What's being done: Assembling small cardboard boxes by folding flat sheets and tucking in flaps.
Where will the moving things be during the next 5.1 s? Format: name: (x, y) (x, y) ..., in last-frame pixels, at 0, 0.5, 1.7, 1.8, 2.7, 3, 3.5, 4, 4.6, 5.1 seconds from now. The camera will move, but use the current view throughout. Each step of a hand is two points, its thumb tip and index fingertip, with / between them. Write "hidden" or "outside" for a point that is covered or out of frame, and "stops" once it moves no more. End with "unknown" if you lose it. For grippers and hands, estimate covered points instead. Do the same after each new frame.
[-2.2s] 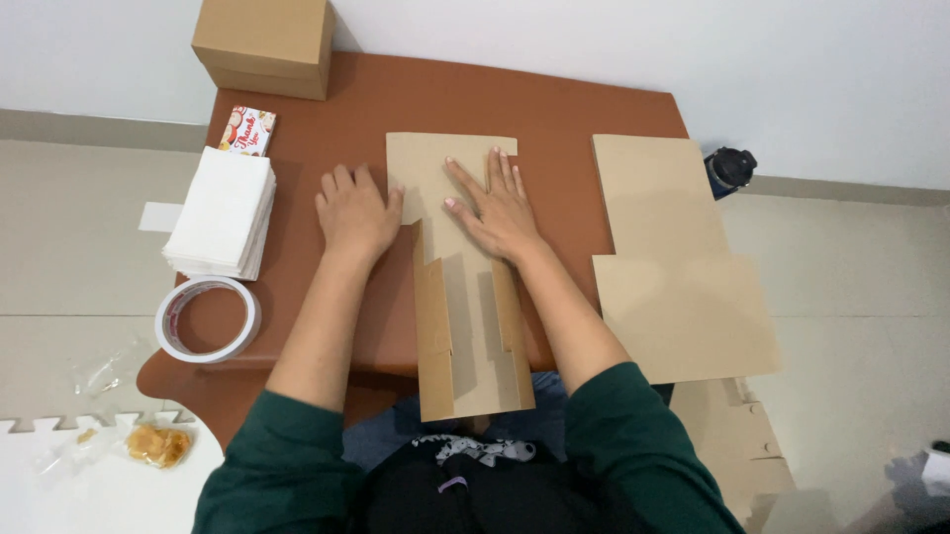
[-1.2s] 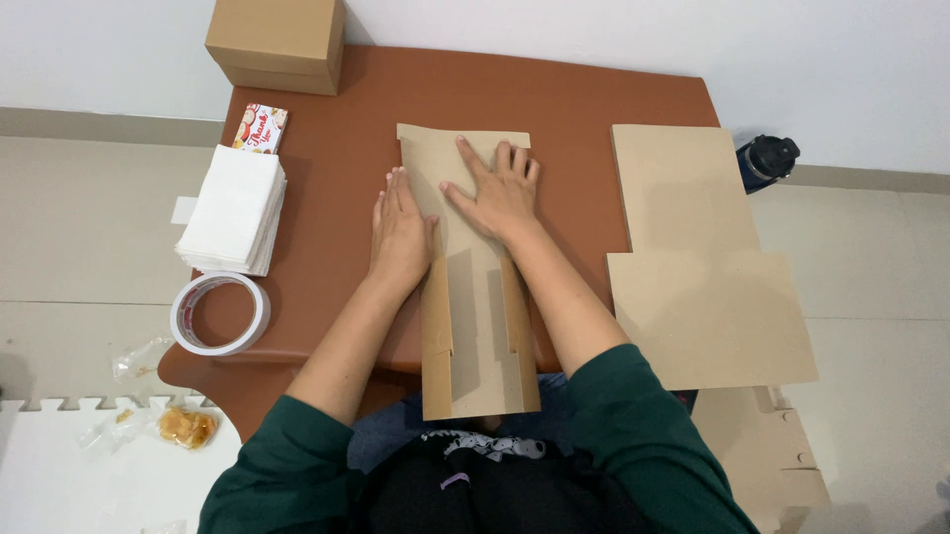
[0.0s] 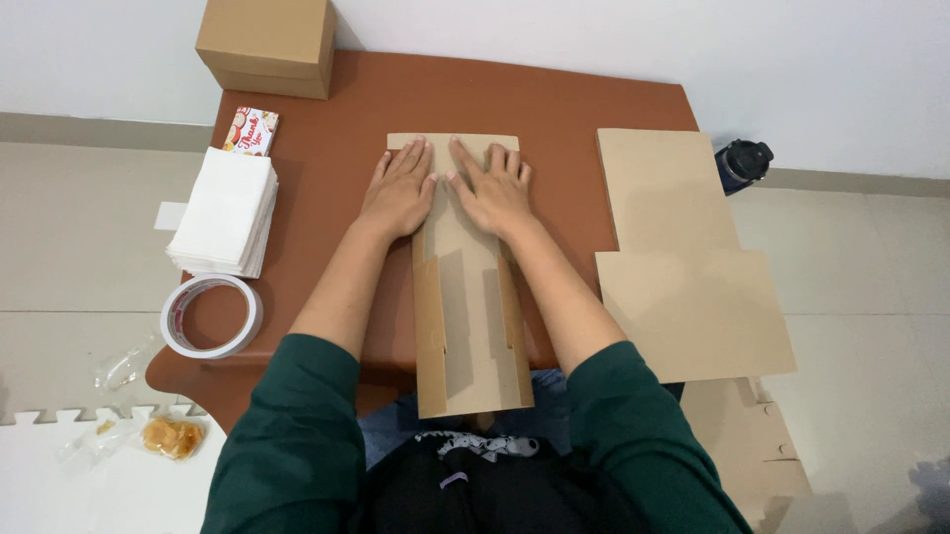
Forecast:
brown cardboard clamshell box blank: (465, 273) (465, 273) (463, 271) (460, 277) (428, 247) (422, 256) (423, 251) (422, 247) stops
left hand: (434, 174)/(428, 149) (416, 160)/(387, 131) (381, 197)/(415, 139) (389, 273)/(434, 232) (501, 293)/(500, 288) (513, 298)/(510, 294) (507, 316)/(503, 318) (509, 320)/(515, 319) (519, 328)/(510, 343) (520, 330)/(508, 345)
right hand: (452, 174)/(455, 147) (496, 157)/(518, 139) (524, 164)/(530, 142) (523, 245)/(521, 223) (587, 231)/(589, 194) (584, 317)/(572, 298) (574, 321)/(579, 323) (534, 312)/(536, 311) (527, 322)/(524, 319) (523, 331)/(525, 325)

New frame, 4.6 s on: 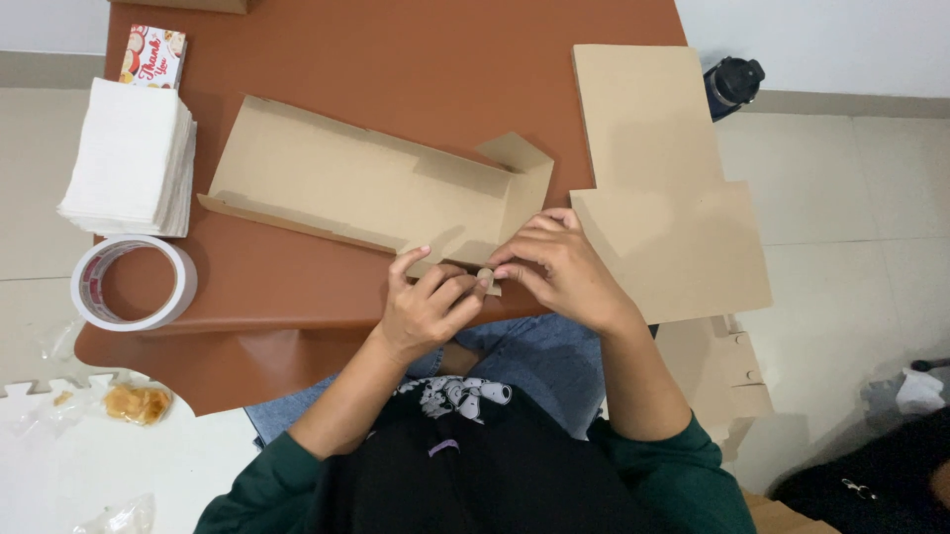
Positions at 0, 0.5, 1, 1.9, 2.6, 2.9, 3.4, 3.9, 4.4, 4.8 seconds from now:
brown cardboard clamshell box blank: (378, 185) (376, 186) (376, 187) (374, 185) (392, 187) (432, 172) (429, 162) (427, 164) (437, 163) (437, 160)
left hand: (485, 277)/(475, 295) (485, 280)/(473, 296) (489, 281)/(477, 291) (472, 291)/(483, 264) (466, 290)/(476, 302) (360, 270)/(374, 278) (391, 273)/(385, 268) (351, 273)/(353, 277) (396, 255)/(394, 257) (392, 256)/(395, 257)
right hand: (493, 271)/(490, 268) (489, 281)/(491, 274) (497, 270)/(497, 275) (491, 268)/(501, 265) (549, 206)/(483, 211) (528, 222)/(511, 225) (434, 248)/(428, 239) (454, 243)/(449, 238) (416, 275)/(422, 278) (411, 268)/(424, 283)

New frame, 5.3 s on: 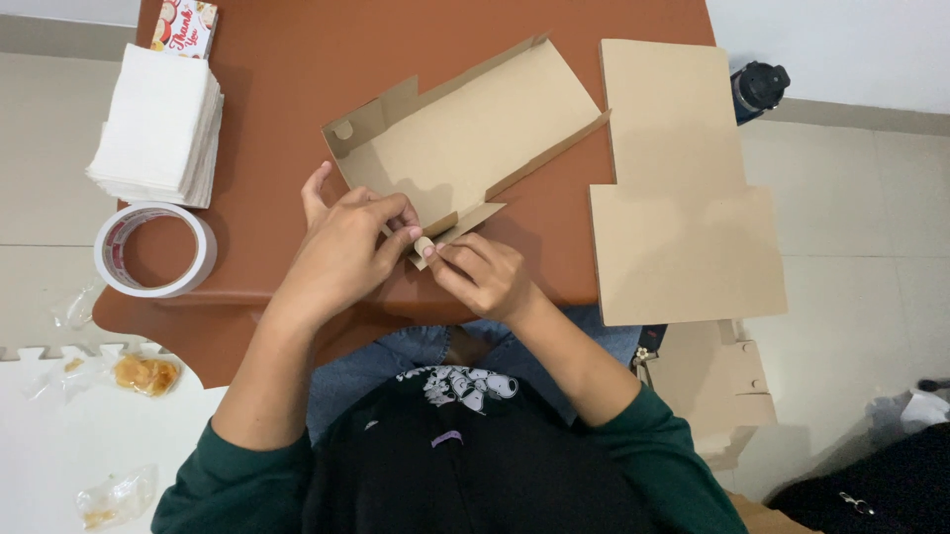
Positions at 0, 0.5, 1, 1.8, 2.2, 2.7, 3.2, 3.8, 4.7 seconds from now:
brown cardboard clamshell box blank: (460, 145) (459, 143) (456, 139) (451, 143) (453, 159) (444, 156) (433, 140) (423, 149) (434, 159)
left hand: (416, 234)/(414, 238) (423, 263)/(413, 242) (414, 267)/(402, 248) (394, 253)/(393, 252) (366, 248)/(361, 237) (423, 233)/(419, 237) (414, 234)/(408, 236) (413, 224)/(409, 230) (431, 245)/(425, 256)
right hand: (425, 247)/(437, 264) (444, 242)/(437, 251) (418, 233)/(399, 228) (412, 250)/(412, 248) (493, 218)/(486, 176) (503, 208)/(505, 207) (449, 213)/(443, 201) (446, 212)/(433, 213) (447, 215)/(434, 217)

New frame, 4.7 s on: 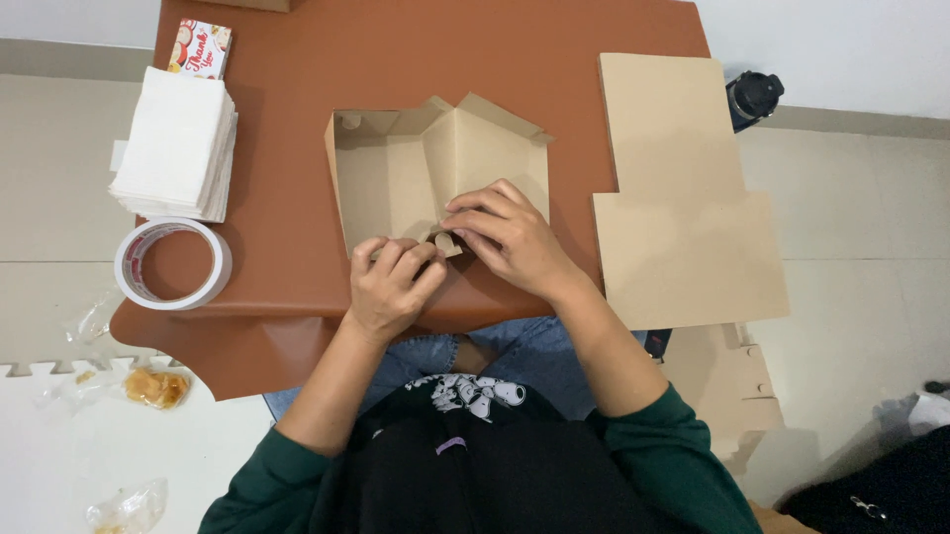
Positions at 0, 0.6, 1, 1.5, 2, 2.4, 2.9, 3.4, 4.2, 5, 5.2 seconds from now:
brown cardboard clamshell box blank: (442, 171) (446, 174) (447, 172) (441, 165) (444, 162) (443, 161) (462, 153) (439, 144) (447, 163) stops
left hand: (440, 254)/(434, 265) (441, 257)/(432, 272) (446, 259)/(433, 273) (437, 249)/(421, 267) (439, 248)/(426, 234) (435, 241)/(431, 241) (337, 219)/(359, 197) (450, 293)/(476, 269) (427, 222)/(415, 217) (429, 220)/(428, 206) (438, 231)/(443, 229)
right hand: (456, 225)/(443, 227) (457, 235)/(448, 240) (461, 237)/(452, 247) (451, 226)/(447, 236) (456, 218)/(435, 234) (430, 213)/(441, 232) (508, 197)/(503, 206) (504, 214)/(486, 179) (480, 235)/(469, 233) (493, 238)/(483, 232) (478, 240)/(475, 241)

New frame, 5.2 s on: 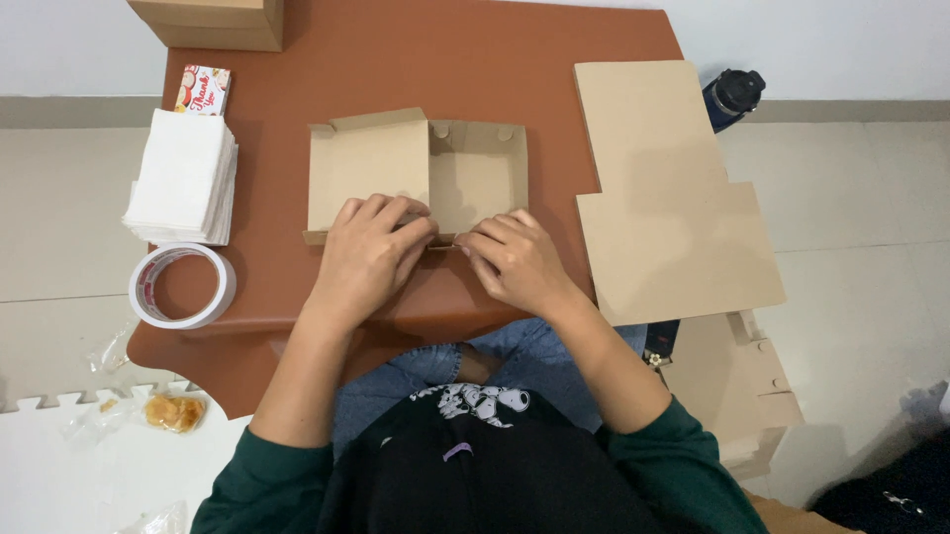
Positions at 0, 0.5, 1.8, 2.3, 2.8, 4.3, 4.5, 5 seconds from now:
left hand: (425, 239)/(429, 236) (426, 237)/(424, 233) (429, 260)/(425, 237) (443, 262)/(435, 234) (436, 240)/(432, 234) (347, 271)/(361, 261) stops
right hand: (464, 245)/(461, 247) (443, 253)/(451, 262) (461, 227)/(451, 215) (452, 229)/(438, 223) (452, 254)/(446, 242) (378, 265)/(380, 268) (372, 276)/(374, 280) (369, 283)/(373, 290)

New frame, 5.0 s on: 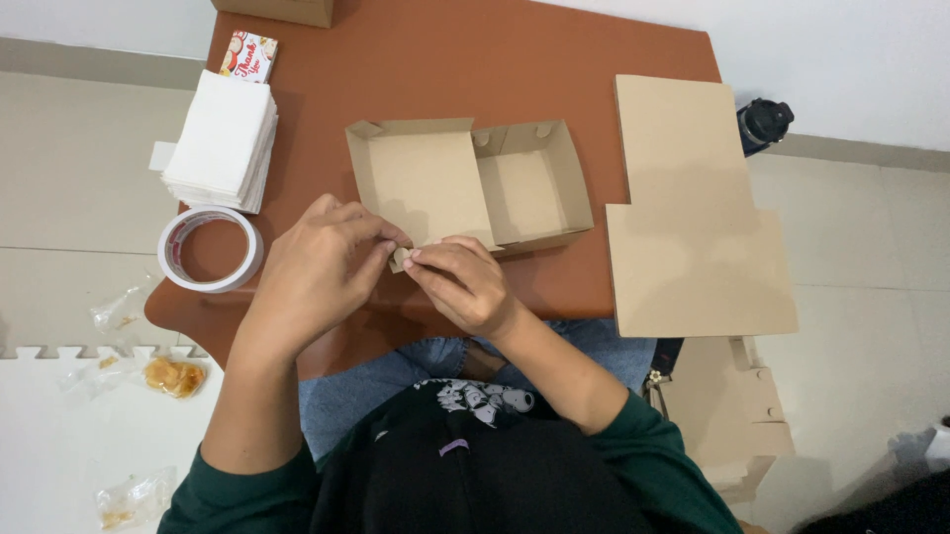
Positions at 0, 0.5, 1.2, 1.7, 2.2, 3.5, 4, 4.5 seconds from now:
brown cardboard clamshell box blank: (479, 184) (482, 184) (484, 185) (481, 182) (462, 185) (543, 181) (542, 188) (535, 190)
left hand: (387, 249)/(395, 244) (391, 249)/(398, 250) (404, 282)/(399, 254) (414, 263)/(409, 262) (427, 275)/(416, 261) (580, 268)/(577, 263) (585, 284)/(576, 292) (581, 282)/(573, 295)
right hand: (408, 269)/(411, 275) (411, 264)/(413, 273) (415, 259)/(415, 268) (427, 238)/(412, 230) (426, 284)/(424, 279) (605, 262)/(611, 265) (599, 266)/(598, 269) (588, 275)/(584, 271)

